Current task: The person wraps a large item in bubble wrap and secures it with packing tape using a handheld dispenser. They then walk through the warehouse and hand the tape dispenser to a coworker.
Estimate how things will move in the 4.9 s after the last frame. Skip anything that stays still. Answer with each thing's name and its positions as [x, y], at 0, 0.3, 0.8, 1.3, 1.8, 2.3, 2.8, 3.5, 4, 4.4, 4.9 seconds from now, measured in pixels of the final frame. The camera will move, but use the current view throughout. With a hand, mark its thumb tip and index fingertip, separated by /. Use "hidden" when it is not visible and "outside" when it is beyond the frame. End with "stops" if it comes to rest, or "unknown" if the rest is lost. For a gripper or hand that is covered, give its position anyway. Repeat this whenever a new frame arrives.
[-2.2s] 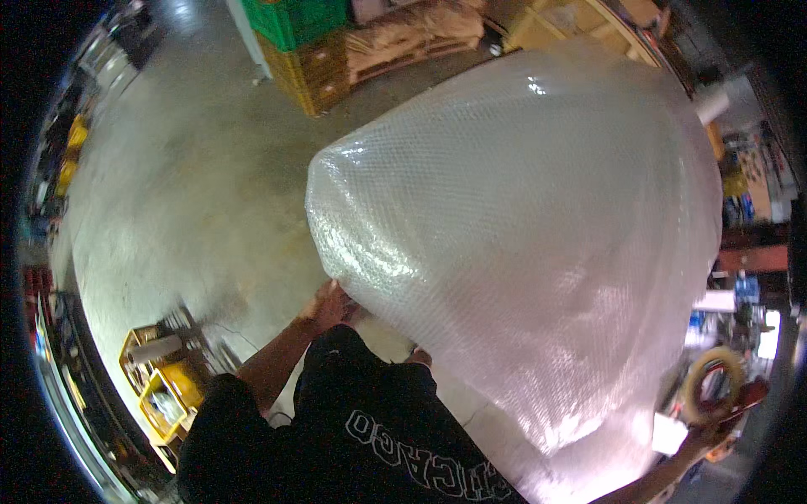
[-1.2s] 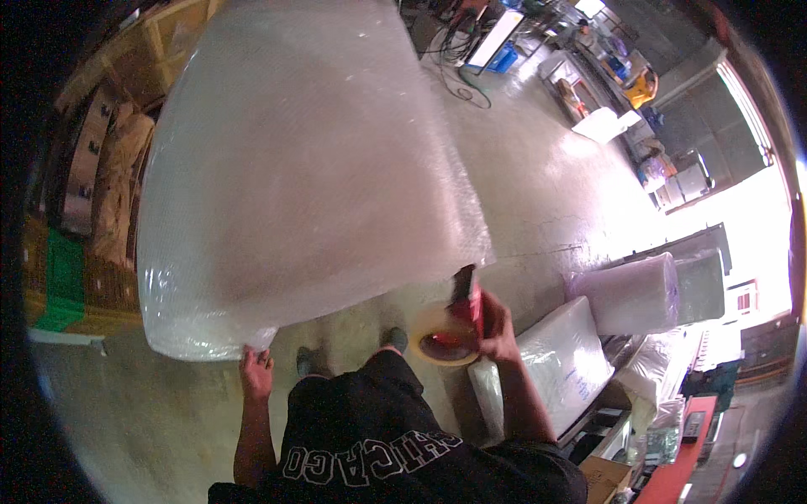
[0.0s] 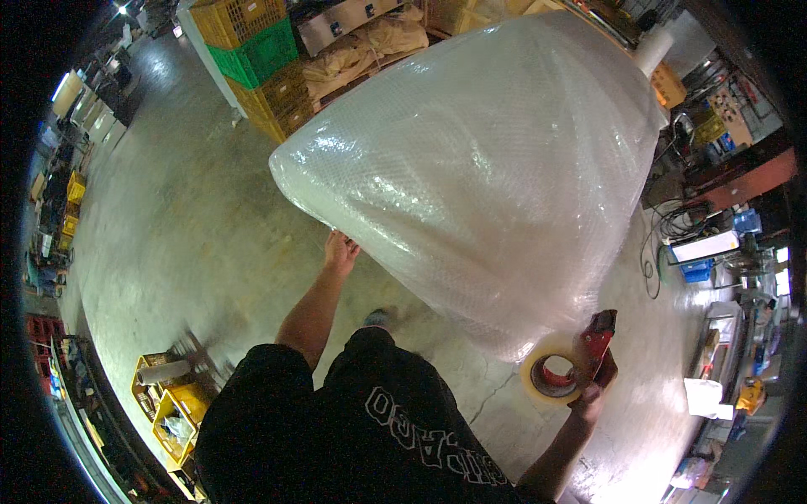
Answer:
red packing tape dispenser: [577, 360] [576, 356] [570, 350] [566, 379] [312, 270] [335, 244] [337, 247] [341, 246] [333, 259] [330, 298] [279, 299]
large bubble wrap sheet: [485, 183] [488, 182] [480, 182] [448, 162] [392, 172] [345, 164] [373, 177] [394, 184] [395, 195] [404, 190] [394, 195]
left hand: [341, 226]/[343, 229] [342, 228]/[346, 229] [340, 224]/[329, 222] [345, 231]/[344, 219] [319, 236]/[331, 223] [308, 231]/[327, 223] [323, 222]/[345, 226] [330, 221]/[351, 231] [340, 222]/[356, 233] [347, 224]/[364, 234] [318, 244]/[328, 233]
right hand: [581, 363]/[584, 340] [581, 358]/[583, 336] [576, 355]/[576, 332] [572, 383]/[596, 373] [298, 276]/[326, 273] [324, 248]/[346, 237] [321, 251]/[349, 238] [323, 252]/[354, 239] [315, 266]/[347, 255] [318, 282]/[331, 276] [264, 299]/[290, 301]

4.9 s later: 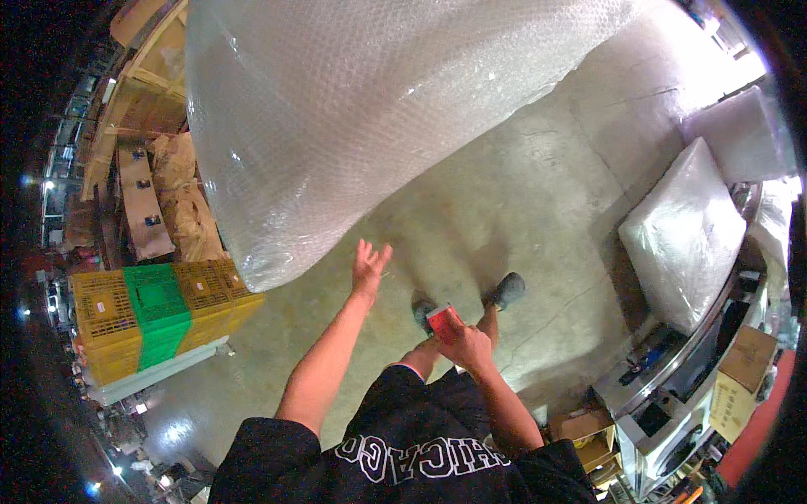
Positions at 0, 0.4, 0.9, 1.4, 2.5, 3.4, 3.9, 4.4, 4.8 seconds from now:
red packing tape dispenser: [445, 323] [446, 309] [392, 325] [373, 271] [395, 239] [595, 325] [684, 139] hidden hidden
large bubble wrap sheet: [353, 107] [353, 107] [353, 107] [353, 107] [353, 77] [363, 18] [363, 18] [363, 18] [349, 28]
left hand: [390, 250]/[378, 239] [398, 247]/[392, 237] [373, 301]/[381, 306] [322, 263]/[321, 258] [361, 237]/[367, 215] [467, 288]/[458, 267] [642, 114]/[644, 102] outside outside
right hand: [441, 343]/[451, 309] [447, 337]/[451, 294] [405, 347]/[392, 310] [385, 301]/[366, 271] [403, 266]/[385, 223] [577, 345]/[592, 308] [663, 158]/[684, 121] unknown

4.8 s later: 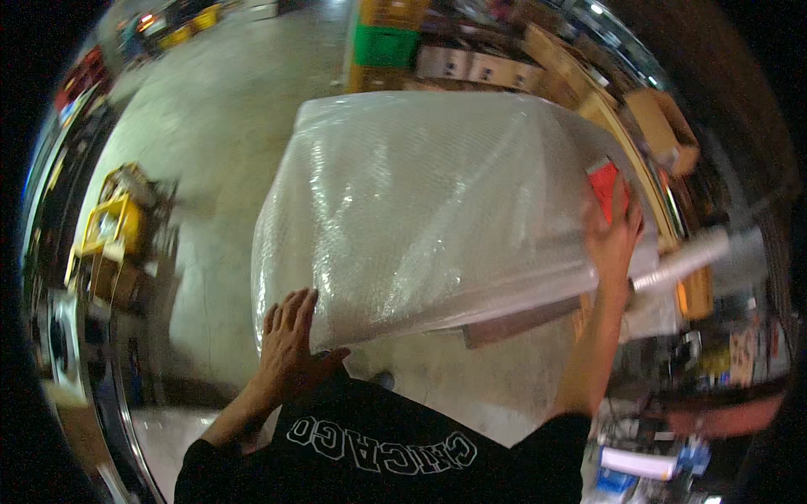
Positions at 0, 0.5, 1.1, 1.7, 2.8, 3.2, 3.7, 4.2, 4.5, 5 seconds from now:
red packing tape dispenser: [609, 192] [625, 206] [625, 206] [625, 206] [625, 206] [625, 206] [619, 191] [669, 269] [469, 429] [230, 377]
large bubble wrap sheet: [435, 214] [443, 214] [443, 210] [454, 213] [431, 209] [434, 215] [442, 214] [414, 218] [386, 229] [386, 229]
left hand: [342, 356]/[318, 293] [281, 347]/[279, 317] [341, 363]/[343, 347] [319, 360]/[319, 346] [305, 360]/[304, 350] [293, 330]/[304, 338] [292, 334]/[299, 349] [295, 349]/[302, 354] [274, 362]/[278, 368] [240, 357]/[239, 362]
right hand: [583, 225]/[612, 187] [462, 264]/[442, 244] [518, 232]/[501, 225] [520, 250]/[522, 214] [522, 275]/[514, 265] [514, 284]/[510, 272] [625, 200]/[647, 189] [665, 283]/[674, 279] [436, 433]/[500, 434] [211, 388]/[228, 382]

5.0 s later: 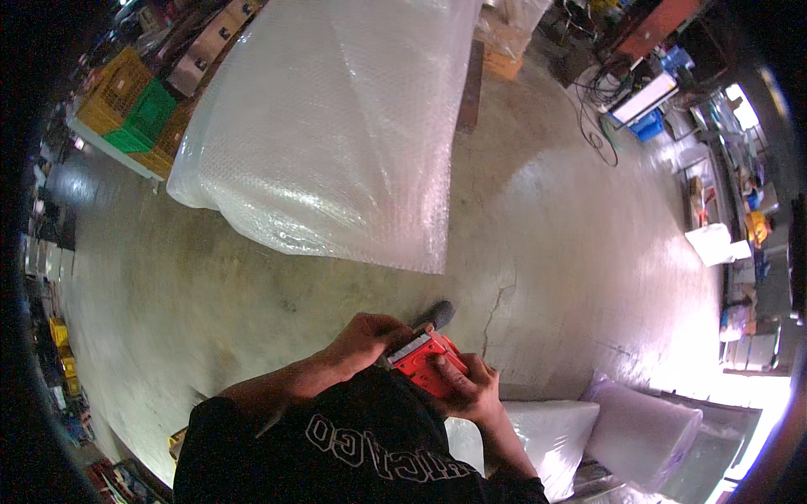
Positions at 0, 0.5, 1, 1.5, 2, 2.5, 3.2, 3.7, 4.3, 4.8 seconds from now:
red packing tape dispenser: [427, 360] [434, 273] [439, 279] [449, 293] [441, 314] [319, 328] [264, 244] [263, 247] [253, 278] [218, 267]
large bubble wrap sheet: [334, 139] [338, 129] [335, 128] [348, 101] [333, 113] [323, 120] [314, 125] [318, 135] [327, 126] [316, 106]
left hand: [410, 332]/[412, 340] [410, 193]/[407, 166] [416, 203]/[420, 165] [419, 258]/[443, 240] [394, 281]/[408, 260] [320, 295]/[323, 306] [263, 191]/[274, 185] [249, 217]/[270, 214] [247, 239]/[266, 229] [231, 243]/[230, 248]
right hand: [435, 394]/[437, 357] [437, 316]/[440, 272] [440, 311]/[444, 271] [448, 321]/[448, 284] [433, 337]/[445, 318] [309, 355]/[322, 325] [248, 266]/[271, 240] [250, 267]/[270, 239] [239, 286]/[257, 277] [204, 284]/[220, 266]

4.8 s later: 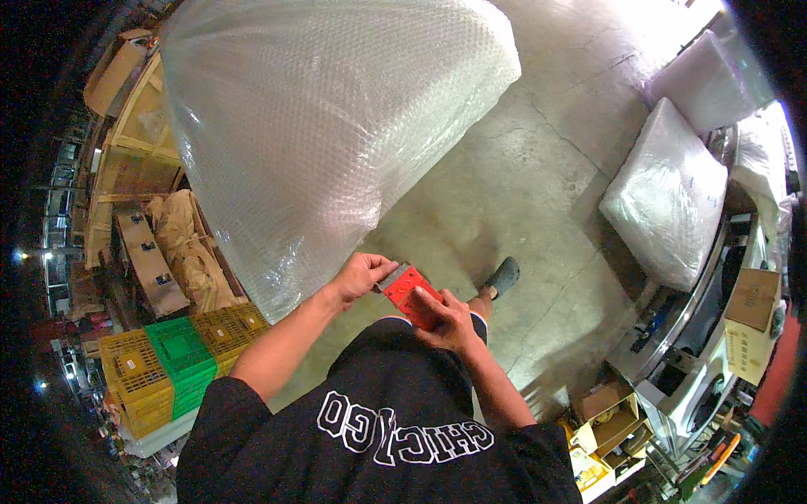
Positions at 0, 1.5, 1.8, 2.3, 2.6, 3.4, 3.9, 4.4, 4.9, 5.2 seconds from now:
red packing tape dispenser: [412, 296] [432, 267] [452, 236] [457, 153] [469, 174] [508, 198] [516, 160] [567, 225] [528, 160] [497, 126]
large bubble wrap sheet: [322, 132] [322, 132] [322, 132] [343, 47] [346, 52] outside outside outside outside [359, 22]
left hand: [396, 263]/[397, 274] [415, 221]/[418, 239] [434, 194]/[430, 210] [392, 84]/[392, 53] [425, 154]/[444, 125] [473, 172]/[466, 184] [492, 117]/[490, 131] [575, 148]/[557, 150] [495, 72]/[484, 74] [469, 52]/[470, 37]
right hand: [419, 329]/[418, 286] [435, 303]/[438, 259] [456, 274]/[459, 229] [463, 186]/[460, 142] [472, 198]/[467, 158] [508, 232]/[514, 189] [521, 198]/[529, 152] [561, 253]/[573, 204] [530, 203]/[538, 152] [502, 161]/[500, 117]

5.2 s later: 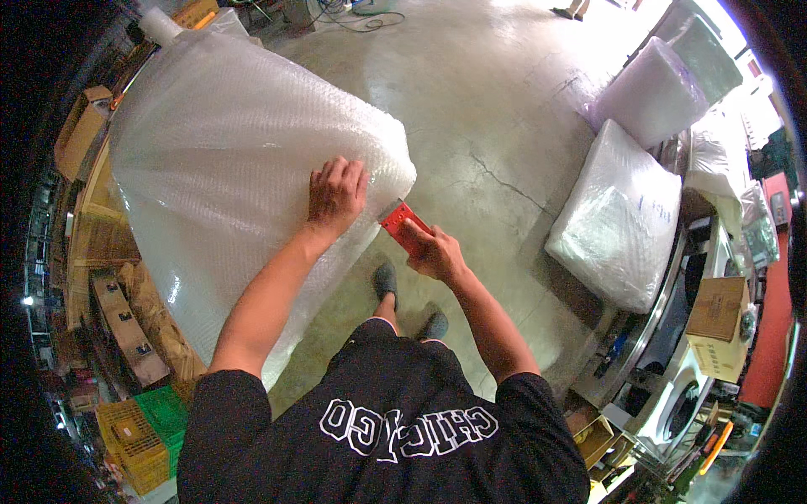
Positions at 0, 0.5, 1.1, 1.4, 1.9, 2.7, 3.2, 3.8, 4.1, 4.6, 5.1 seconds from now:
red packing tape dispenser: [406, 228] [473, 269] [471, 323] [454, 322] [396, 368] [383, 306] [381, 245] [360, 270] [296, 370] [295, 375] [311, 414]
large bubble wrap sheet: [252, 183] [262, 171] [250, 186] [259, 196] [259, 196] [259, 196] [289, 202] [267, 213] [243, 279] [240, 266] [254, 226]
left hand: [364, 173]/[363, 157] [379, 235]/[389, 213] [334, 278]/[319, 235] [355, 305]/[368, 274] [372, 347]/[376, 345] [429, 186]/[422, 184] [385, 153]/[383, 143] [295, 291]/[312, 262] [300, 269]/[318, 249] [286, 346]/[304, 333] [265, 364]/[284, 351]
right hand: [415, 260]/[408, 220] [435, 278]/[433, 265] [466, 346]/[478, 315] [453, 351]/[468, 308] [396, 395]/[407, 368] [379, 328]/[411, 294] [387, 256]/[395, 230] [368, 283]/[378, 253] [303, 383]/[303, 349] [296, 382]/[299, 350] [292, 420]/[301, 404]

